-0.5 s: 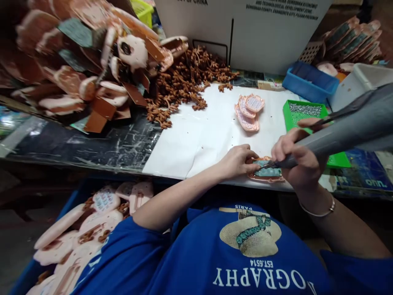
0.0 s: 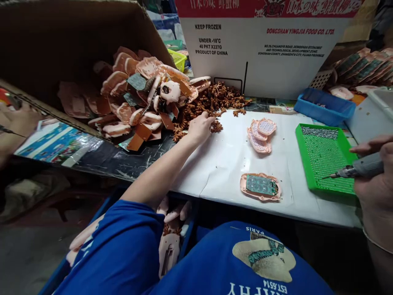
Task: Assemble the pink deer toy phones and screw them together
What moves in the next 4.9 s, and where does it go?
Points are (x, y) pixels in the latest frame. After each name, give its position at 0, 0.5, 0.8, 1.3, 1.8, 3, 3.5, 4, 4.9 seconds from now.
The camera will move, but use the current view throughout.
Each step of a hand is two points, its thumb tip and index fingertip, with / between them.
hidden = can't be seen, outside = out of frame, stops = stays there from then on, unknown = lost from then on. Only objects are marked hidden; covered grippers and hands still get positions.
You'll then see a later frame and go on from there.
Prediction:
grey electric screwdriver: (367, 166) outside stops
pink deer phone body: (261, 187) (261, 187) (273, 187) (275, 187) (275, 187) (263, 162) (247, 142) (248, 145) (280, 174)
brown plastic antlers: (215, 126) (265, 150) (293, 183) (289, 189) (284, 187) (262, 145) hidden hidden (271, 155)
pink keypad front shell: (266, 127) (266, 127) (266, 127) (266, 127) (266, 127) (266, 127) (266, 126) (264, 131) (285, 175)
left hand: (213, 125)/(217, 123) (261, 160)/(260, 160) (282, 193)/(279, 178) (273, 195)/(278, 179) (272, 194)/(278, 180) (268, 160)/(267, 147) (248, 139)/(250, 133) (252, 142)/(255, 139) (272, 179)/(275, 159)

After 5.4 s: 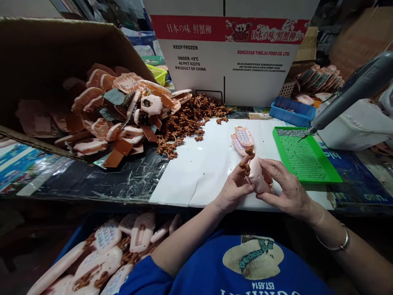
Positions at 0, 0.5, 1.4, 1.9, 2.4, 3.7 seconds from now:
grey electric screwdriver: (352, 92) (352, 92) (352, 92) (352, 92) outside (370, 144)
pink deer phone body: (258, 176) (252, 178) (248, 182) (257, 182) (262, 198) (276, 184)
brown plastic antlers: (247, 161) (240, 164) (236, 172) (252, 173) (258, 170) (277, 164)
pink keypad front shell: (264, 176) (260, 179) (256, 184) (259, 187) hidden hidden
left hand: (255, 186)/(252, 157) (249, 191)/(250, 162) (249, 201)/(246, 163) (256, 191)/(259, 173) (257, 181)/(264, 180) (285, 184)/(278, 176)
right hand: (259, 191)/(259, 160) (256, 193)/(251, 164) (255, 195)/(249, 169) (263, 183)/(257, 171) (337, 170)/(334, 159) (343, 151)/(348, 141)

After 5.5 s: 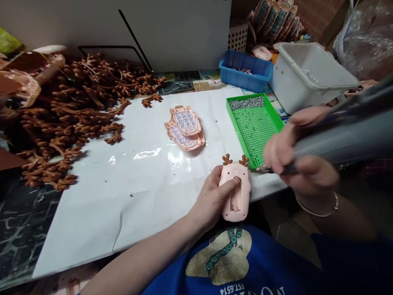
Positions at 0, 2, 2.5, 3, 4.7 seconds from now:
grey electric screwdriver: (344, 139) hidden (353, 120) (361, 118) hidden
pink deer phone body: (235, 192) (233, 201) (235, 196) (221, 169) (221, 170)
brown plastic antlers: (235, 161) (230, 166) (241, 164) (215, 142) (214, 143)
left hand: (242, 176)/(234, 171) (237, 186)/(237, 179) (238, 202)/(243, 185) (228, 175)/(226, 161) (227, 172)/(226, 159)

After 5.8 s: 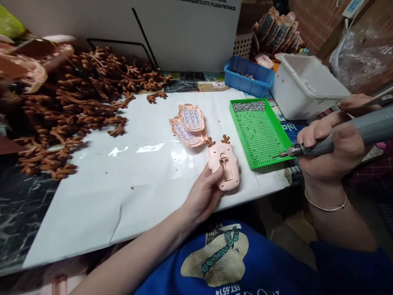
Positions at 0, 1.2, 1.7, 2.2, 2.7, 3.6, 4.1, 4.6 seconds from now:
grey electric screwdriver: hidden hidden (286, 147) (292, 157) stops
pink deer phone body: (224, 166) (221, 168) (223, 170) (187, 204) (181, 227) (166, 285) outside outside
brown plastic antlers: (218, 141) (215, 143) (218, 144) (209, 189) hidden hidden (68, 292) hidden
pink keypad front shell: hidden hidden hidden hidden (179, 235) (167, 294) outside outside
left hand: (227, 165)/(227, 155) (229, 172)/(225, 158) (232, 169)/(231, 161) (189, 217)/(192, 201) (187, 236)/(176, 208) (168, 276)/(177, 264) outside outside

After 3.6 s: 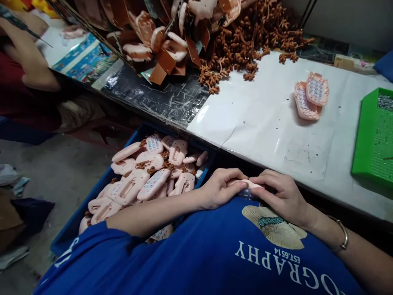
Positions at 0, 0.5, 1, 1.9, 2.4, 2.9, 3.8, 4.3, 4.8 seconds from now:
pink deer phone body: (249, 188) (169, 160) (152, 167) stops
pink keypad front shell: (247, 193) (169, 160) (152, 167) stops
pink back shell with wired parts: hidden hidden hidden (165, 41) (196, 16) (278, 106) (267, 84) (271, 101) (232, 78)
pink back shell with wired parts: hidden hidden hidden hidden hidden (289, 176) outside outside outside
green and brown circuit board: hidden hidden hidden hidden hidden hidden (318, 100) (300, 129) (343, 154)
left hand: (249, 186)/(250, 186) (168, 151)/(171, 150) (142, 151)/(138, 153) (163, 45)/(164, 45) outside/(178, 2) (277, 84)/(268, 94) (266, 75)/(254, 57) (275, 76)/(269, 63) (228, 48)/(222, 52)

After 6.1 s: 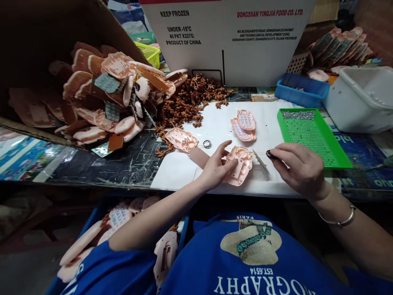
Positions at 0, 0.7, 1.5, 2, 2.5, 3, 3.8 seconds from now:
pink back shell with wired parts: (238, 166) (245, 169) (235, 172) (231, 169) stops
green and brown circuit board: (261, 161) (262, 171) (224, 174) (219, 172) (216, 171) (219, 165) (227, 168)
small round black speaker: (271, 154) (265, 187) (243, 159) (241, 166) (240, 167) (241, 167) hidden
left hand: (238, 160)/(232, 142) (265, 174)/(260, 161) (215, 183)/(216, 180) (211, 180)/(211, 179) (209, 177)/(209, 178) (211, 169)/(207, 169) (219, 170)/(226, 173)
right hand: (274, 159)/(268, 153) (267, 191)/(264, 186) (244, 158)/(240, 158) (243, 164)/(244, 165) (241, 164)/(242, 170) (243, 167)/(242, 168) (228, 166)/(221, 163)

